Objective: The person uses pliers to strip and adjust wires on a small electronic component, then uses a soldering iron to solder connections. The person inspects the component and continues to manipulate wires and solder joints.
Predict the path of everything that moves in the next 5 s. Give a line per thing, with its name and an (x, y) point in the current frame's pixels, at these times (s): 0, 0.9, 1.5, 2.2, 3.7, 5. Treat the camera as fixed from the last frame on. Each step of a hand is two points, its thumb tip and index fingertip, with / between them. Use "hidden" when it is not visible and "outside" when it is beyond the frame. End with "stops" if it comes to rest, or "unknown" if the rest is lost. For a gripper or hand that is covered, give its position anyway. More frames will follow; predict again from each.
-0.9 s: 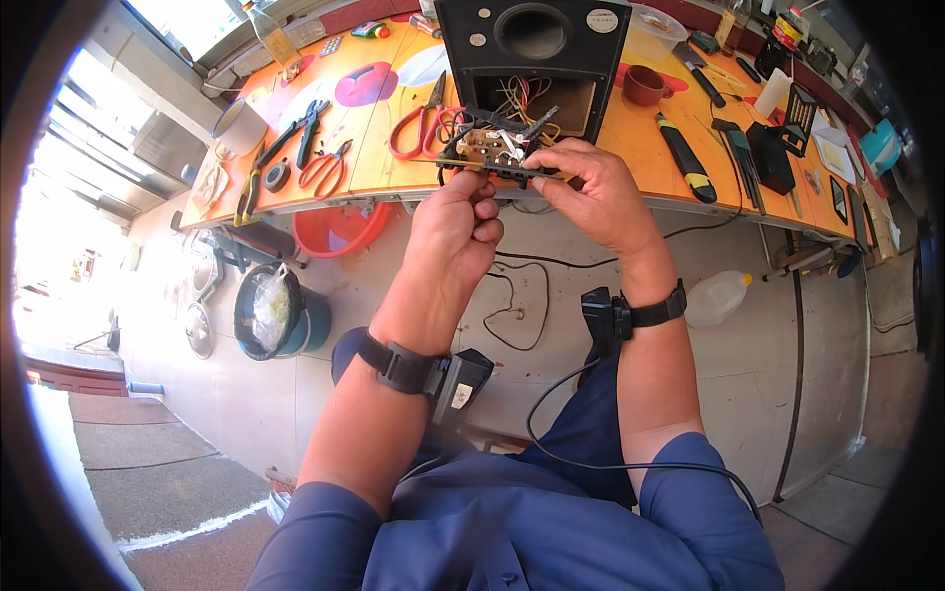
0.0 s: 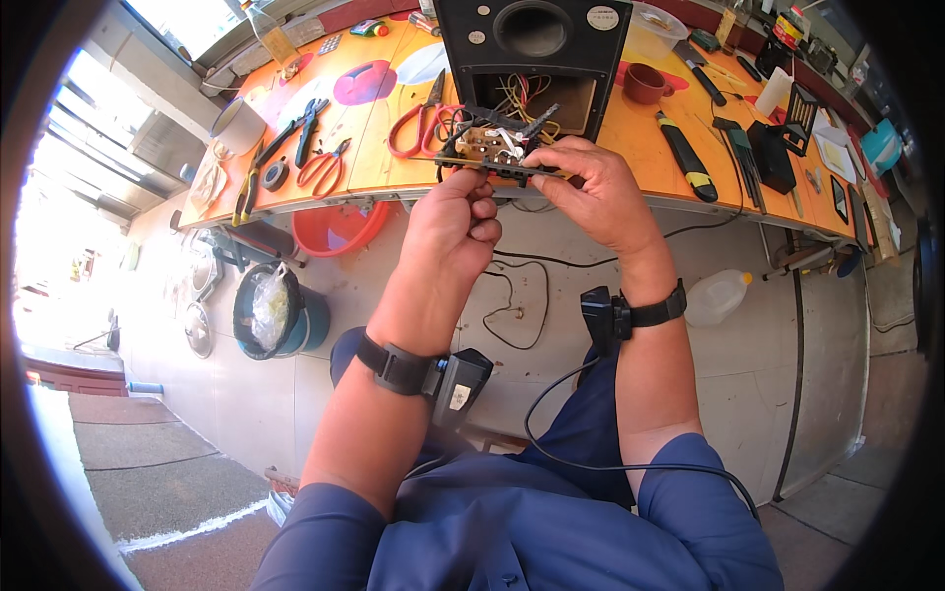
circuit board with metal plate and wires: (502, 152) (501, 152) (499, 152) (506, 154) (495, 153) (482, 176)
left hand: (477, 167)/(477, 170) (473, 171)/(477, 175) (472, 184)/(476, 187) (460, 168)/(479, 152) (466, 171)/(480, 162) (404, 51)/(423, 38)
right hand: (539, 185)/(527, 163) (539, 184)/(528, 163) (539, 186)/(530, 162) (548, 184)/(535, 164) (519, 182)/(511, 161) (523, 218)/(505, 187)

